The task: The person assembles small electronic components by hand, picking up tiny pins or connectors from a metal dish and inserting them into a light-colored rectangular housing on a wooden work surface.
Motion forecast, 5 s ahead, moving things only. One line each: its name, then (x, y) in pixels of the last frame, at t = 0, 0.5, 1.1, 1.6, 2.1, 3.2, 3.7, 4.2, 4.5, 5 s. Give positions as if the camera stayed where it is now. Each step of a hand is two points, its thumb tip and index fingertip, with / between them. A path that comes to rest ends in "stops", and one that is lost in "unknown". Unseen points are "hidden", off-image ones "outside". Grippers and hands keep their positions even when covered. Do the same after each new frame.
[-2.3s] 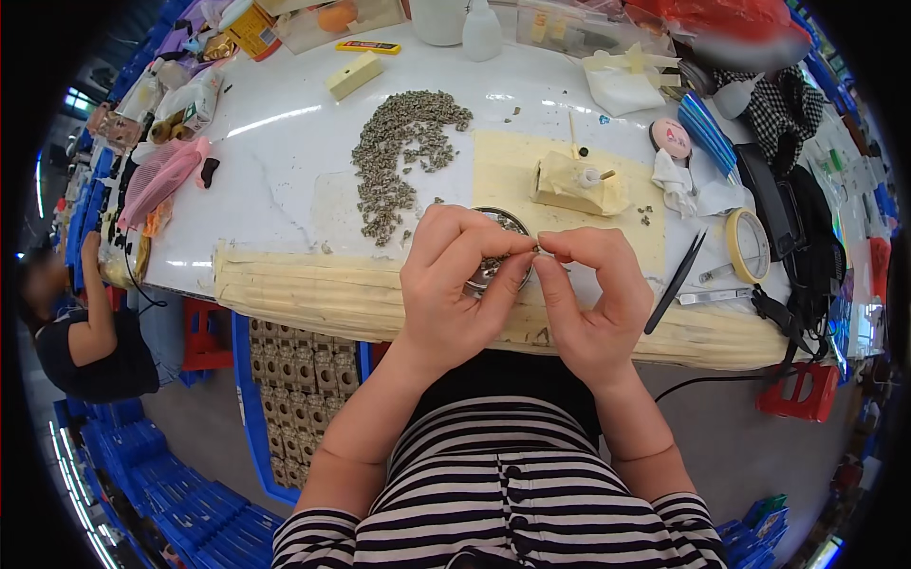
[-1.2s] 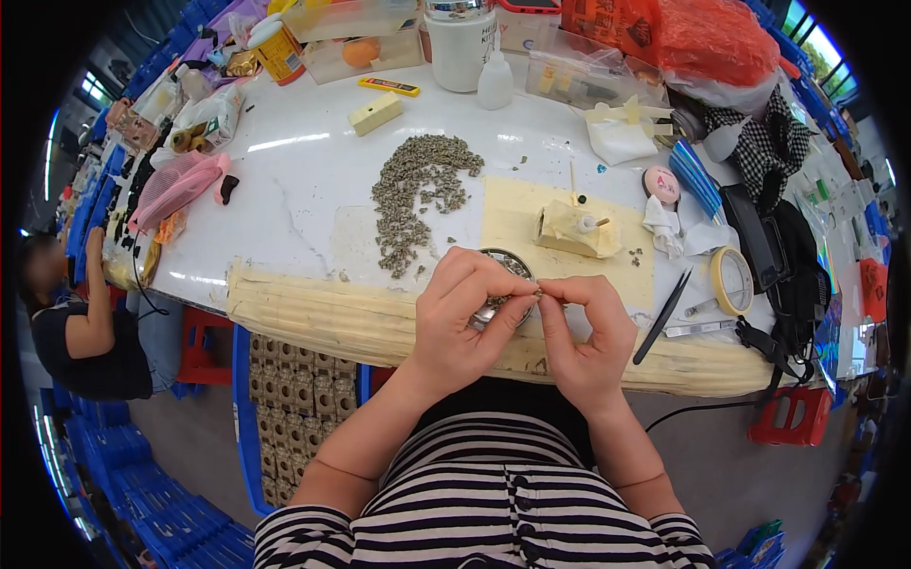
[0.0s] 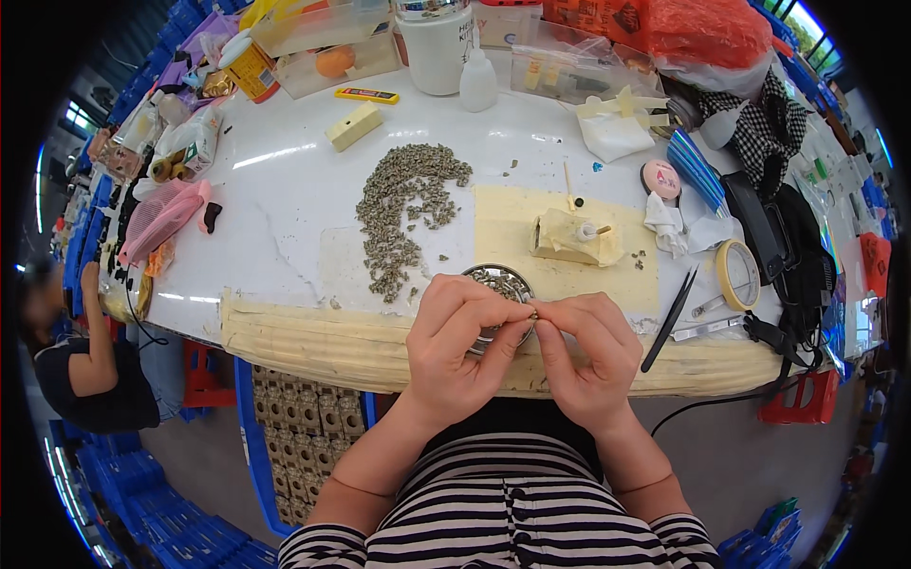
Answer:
needle applicator with short wooden handle: (604, 230) (604, 230) (603, 283) (581, 295) (578, 294) (604, 227) stops
right hand: (536, 323)/(538, 305) (618, 243)/(627, 225) (607, 282)/(611, 272) (587, 289)/(584, 282) (582, 288)/(581, 283) (530, 317)/(532, 309) (529, 323)/(529, 296) (534, 322)/(540, 301) (529, 327)/(536, 300) (532, 325)/(545, 308)

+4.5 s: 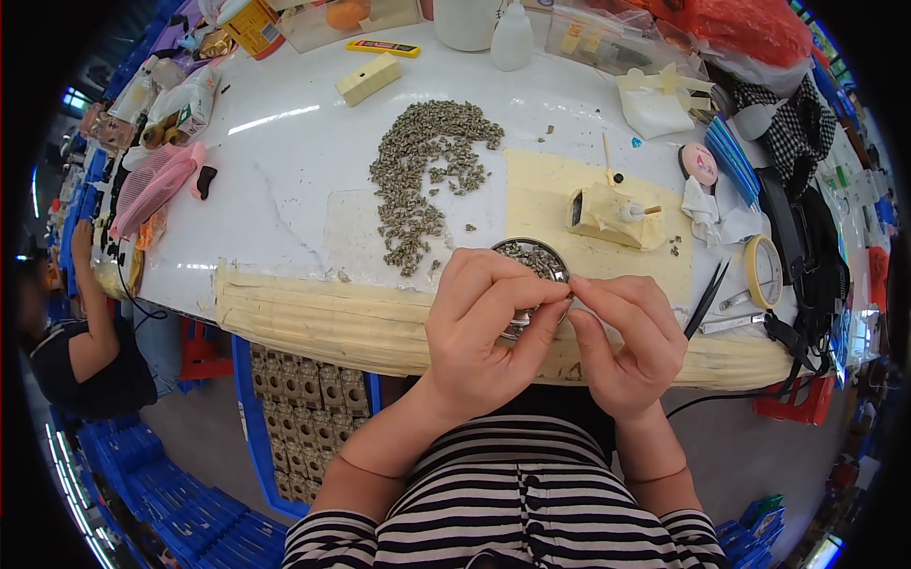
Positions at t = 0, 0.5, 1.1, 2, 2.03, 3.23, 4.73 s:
right hand: (563, 311)/(576, 284) (566, 310)/(584, 292) (564, 309)/(573, 291) (564, 312)/(582, 299) (564, 312)/(582, 300) (583, 303)/(585, 297) (575, 299)/(582, 295)

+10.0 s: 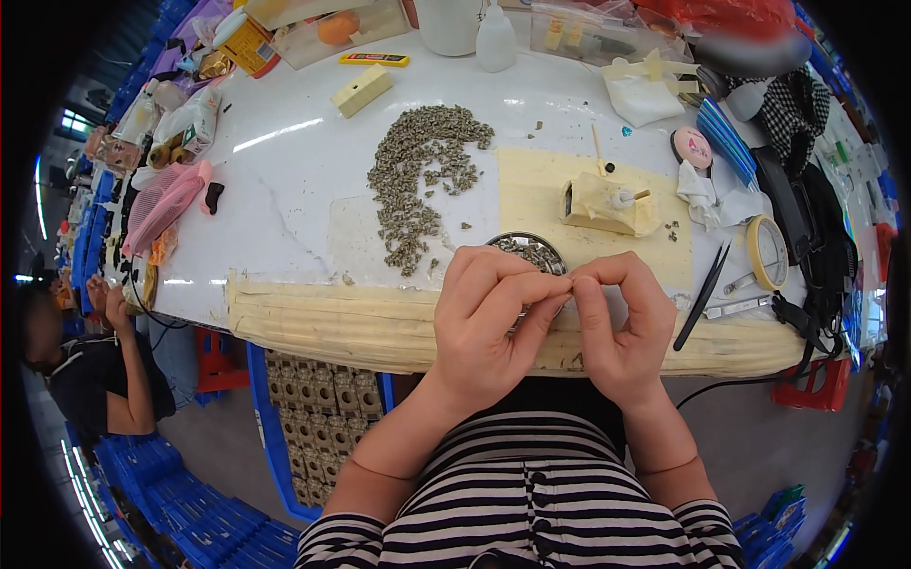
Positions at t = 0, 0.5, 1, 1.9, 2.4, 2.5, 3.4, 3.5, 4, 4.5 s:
right hand: (570, 282)/(579, 283) (573, 283)/(579, 284) (571, 280)/(576, 281) (570, 282)/(574, 281) (574, 296)/(576, 280) (572, 295)/(572, 274) (557, 296)/(562, 279) (557, 296)/(566, 281) (560, 295)/(568, 270) (565, 293)/(571, 276)

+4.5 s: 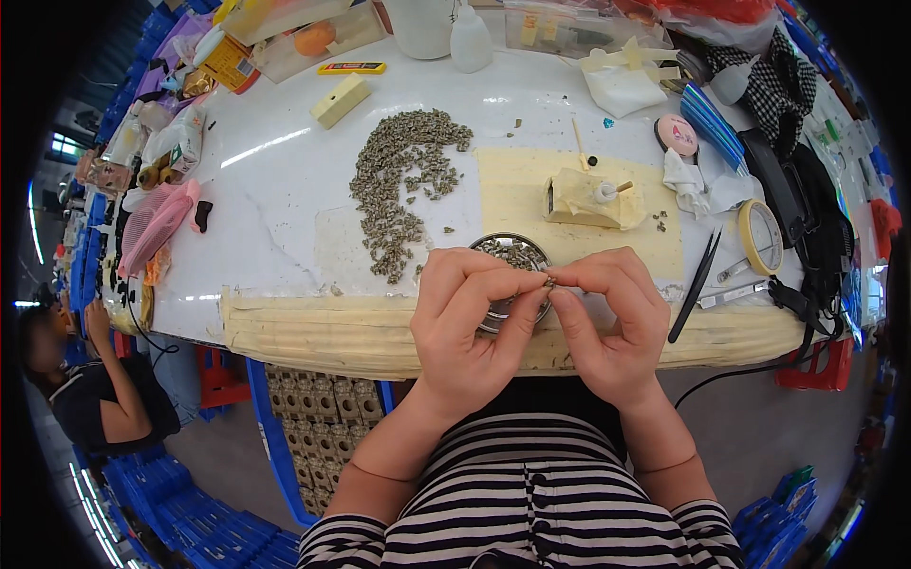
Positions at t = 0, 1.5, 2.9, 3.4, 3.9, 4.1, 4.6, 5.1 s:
tiny grey metal component: (549, 283) (538, 327) (569, 312) (562, 316) (556, 312) (548, 312) (551, 319) (547, 323)
left hand: (534, 289)/(532, 278) (518, 334)/(517, 323) (551, 322)/(559, 298) (546, 330)/(548, 313) (536, 319)/(537, 307) (535, 321)/(531, 307) (538, 325)/(537, 312) (535, 327)/(533, 315)
right hand: (552, 291)/(557, 274) (557, 350)/(550, 316) (582, 308)/(595, 296) (560, 318)/(571, 304) (560, 312)/(568, 304) (560, 313)/(567, 305) (556, 314)/(556, 316) (552, 315)/(547, 320)

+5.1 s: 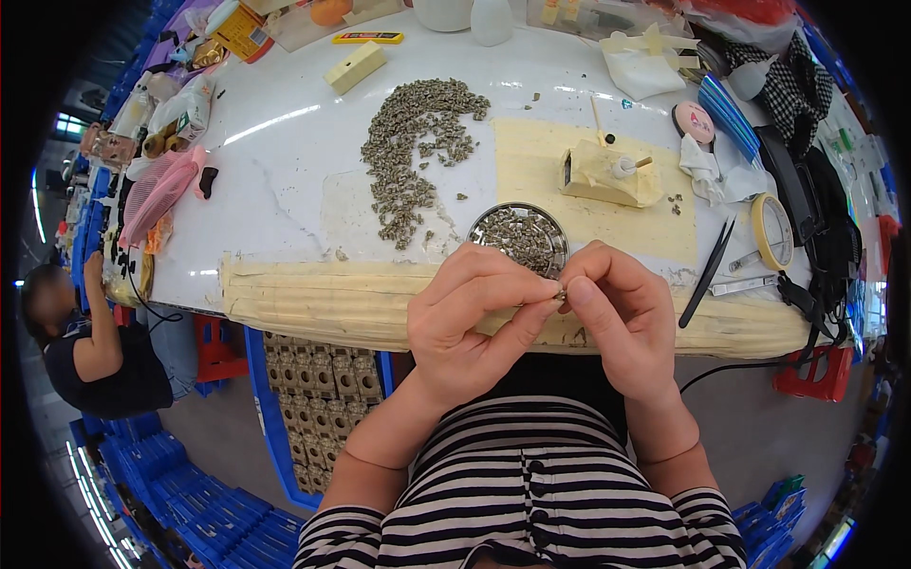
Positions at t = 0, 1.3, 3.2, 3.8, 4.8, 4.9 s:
tiny grey metal component: (561, 296) (523, 282) (562, 273) (566, 259) (566, 245) (569, 241)
left hand: (548, 300)/(548, 286) (512, 291)/(511, 275) (544, 283)/(548, 265) (551, 267)/(558, 250) (549, 251)/(552, 238) (552, 248)/(557, 232)
right hand: (567, 287)/(561, 293) (593, 272)/(587, 269) (570, 270)/(573, 270) (572, 259)/(574, 258) (594, 253)/(591, 242) (639, 227)/(637, 213)

